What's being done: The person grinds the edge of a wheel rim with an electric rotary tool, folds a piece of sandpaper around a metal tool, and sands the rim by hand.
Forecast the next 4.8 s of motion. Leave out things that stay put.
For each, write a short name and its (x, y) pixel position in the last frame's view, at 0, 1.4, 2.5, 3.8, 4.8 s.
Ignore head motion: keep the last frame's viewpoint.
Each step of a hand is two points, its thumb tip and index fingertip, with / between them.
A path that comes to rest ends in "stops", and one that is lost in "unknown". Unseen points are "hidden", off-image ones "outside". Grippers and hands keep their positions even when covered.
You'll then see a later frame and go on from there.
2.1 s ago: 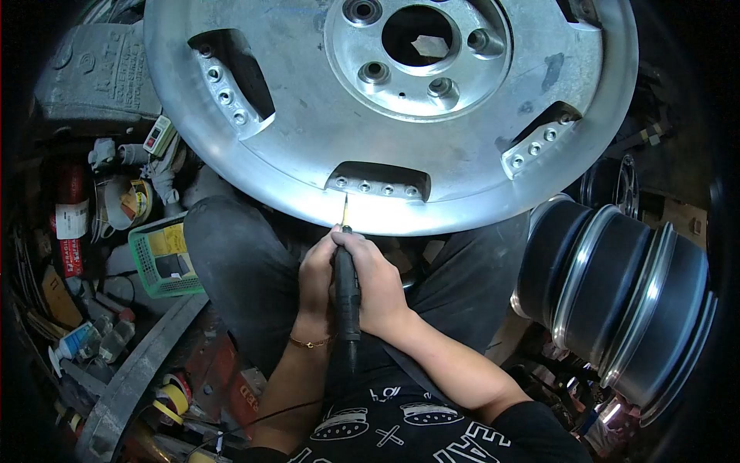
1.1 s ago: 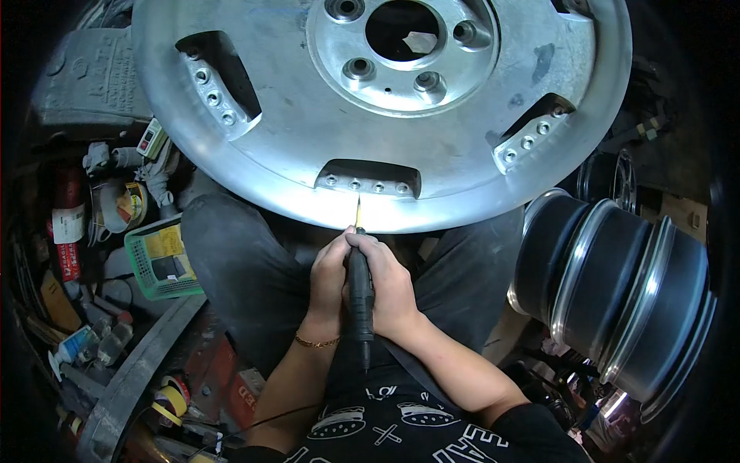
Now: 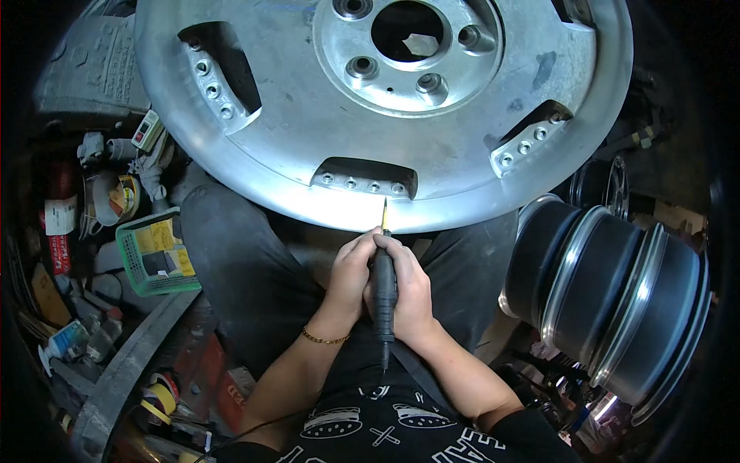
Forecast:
black electric rotary tool with yellow tip: (384, 289) (408, 280) (423, 282) stops
left hand: (370, 228)/(386, 235) (393, 231)/(410, 234) (409, 234)/(424, 243) stops
right hand: (367, 280)/(381, 235) (383, 271)/(396, 235) (400, 274)/(411, 238) stops

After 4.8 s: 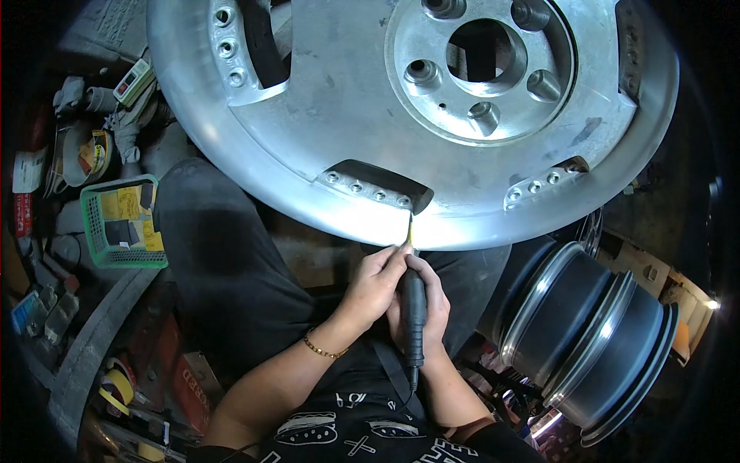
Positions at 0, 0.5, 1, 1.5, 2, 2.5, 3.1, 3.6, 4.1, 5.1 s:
black electric rotary tool with yellow tip: (414, 303) (408, 301) (407, 301) (407, 301) (409, 300) (413, 301) (411, 302) (410, 302) (408, 303) (392, 299)
left hand: (407, 250)/(416, 262) (401, 248)/(411, 261) (395, 248)/(408, 253) (393, 246)/(406, 253) (394, 245)/(407, 250) (404, 247)/(414, 260) (400, 247)/(413, 257) (399, 246)/(412, 258) (397, 249)/(408, 257) (378, 246)/(392, 252)
right hand: (393, 291)/(415, 258) (390, 288)/(408, 255) (386, 287)/(404, 255) (385, 287)/(403, 254) (385, 293)/(401, 254) (395, 286)/(412, 255) (392, 291)/(412, 256) (388, 294)/(408, 257) (385, 295)/(404, 258) (373, 292)/(389, 252)

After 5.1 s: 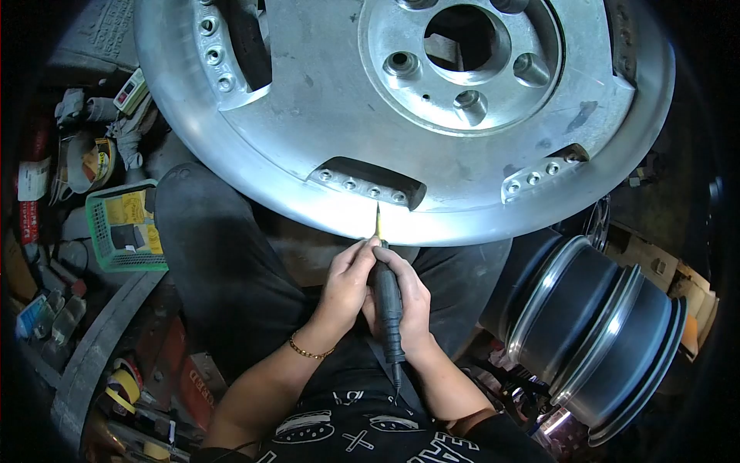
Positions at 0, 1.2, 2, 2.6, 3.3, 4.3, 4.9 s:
black electric rotary tool with yellow tip: (387, 296) (337, 286) (354, 292) (317, 282) (308, 283) (363, 332) (288, 384)
left hand: (372, 243)/(388, 248) (316, 229)/(338, 231) (338, 230)/(355, 236) (301, 224)/(321, 229) (286, 217)/(308, 228) (339, 265)/(368, 275) (229, 381)/(273, 358)
right hand: (368, 289)/(383, 249) (319, 282)/(325, 233) (334, 287)/(347, 239) (300, 276)/(307, 225) (289, 278)/(296, 225) (355, 324)/(380, 287) (325, 403)/(290, 371)

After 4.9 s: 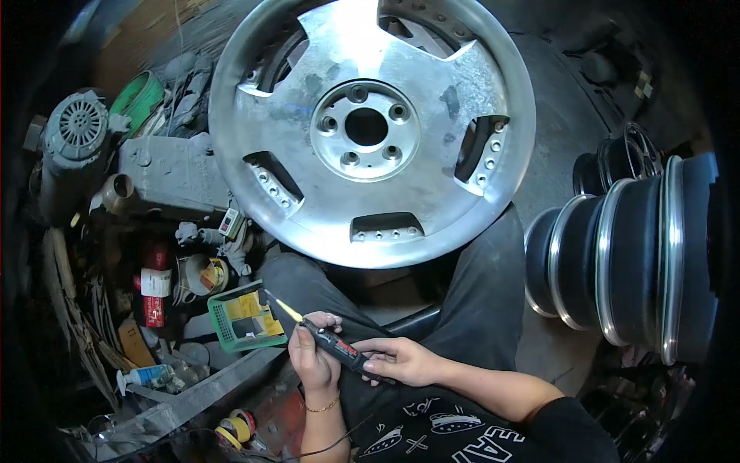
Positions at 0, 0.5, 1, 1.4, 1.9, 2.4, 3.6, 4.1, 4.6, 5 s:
black electric rotary tool with yellow tip: (335, 346) (338, 351) (361, 333) (433, 295) (371, 337) (323, 420) (260, 460) hidden hidden hidden
left hand: (292, 328)/(323, 324) (296, 330)/(328, 327) (334, 350)/(342, 329) (375, 386)/(382, 391) (304, 396)/(321, 395) (304, 437)/(287, 421) (275, 452)/(279, 453) outside outside outside
right hand: (365, 366)/(346, 351) (369, 370)/(347, 366) (358, 364)/(346, 334) (412, 313)/(415, 330) (362, 359)/(356, 340) (330, 434)/(307, 413) outside outside outside outside

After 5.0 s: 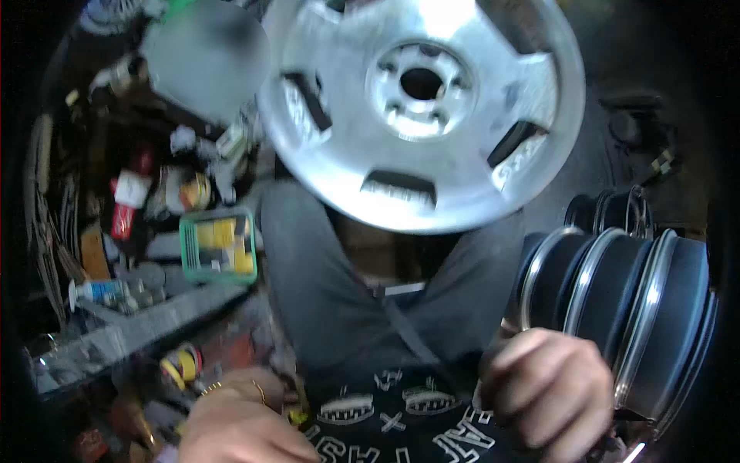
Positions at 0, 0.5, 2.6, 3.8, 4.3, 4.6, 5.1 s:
left hand: outside (251, 454)/(286, 433) outside (244, 232)/(270, 233) (215, 260)/(215, 260) (216, 261)/(216, 266) (213, 257)/(211, 256)
right hand: outside outside/(415, 447) (587, 443)/(587, 423) (381, 288)/(379, 288) stops

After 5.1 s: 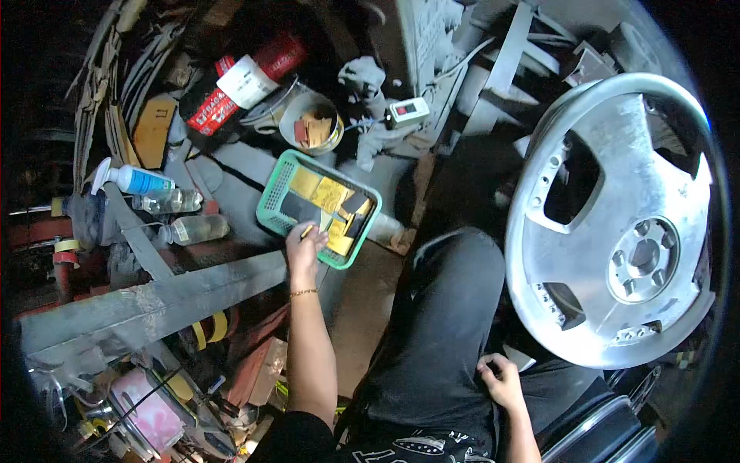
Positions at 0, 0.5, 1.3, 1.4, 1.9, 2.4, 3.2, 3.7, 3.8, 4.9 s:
small yellow-backed sandpaper piece: (308, 231) (429, 185) hidden hidden hidden hidden (502, 381) (535, 393) (543, 391) (534, 395)
thin flat metal tool: hidden hidden hidden hidden hidden (430, 181) (575, 371) (543, 399) (551, 397) (538, 398)
left hand: (314, 227)/(310, 222) (443, 184)/(441, 181) (448, 205)/(440, 201) (450, 205)/(441, 198) (449, 199)/(444, 194) (432, 199)/(426, 198) (510, 357)/(522, 358) (539, 364)/(545, 357) (522, 362)/(521, 326) (530, 398)/(532, 392)
right hand: (482, 368)/(482, 366) (482, 366)/(483, 362) (481, 365)/(484, 361) (482, 366)/(485, 362) (482, 363)/(486, 361) (481, 367)/(488, 366) (562, 370)/(558, 358) (524, 402)/(549, 382) (531, 403)/(555, 379) (523, 402)/(539, 386)

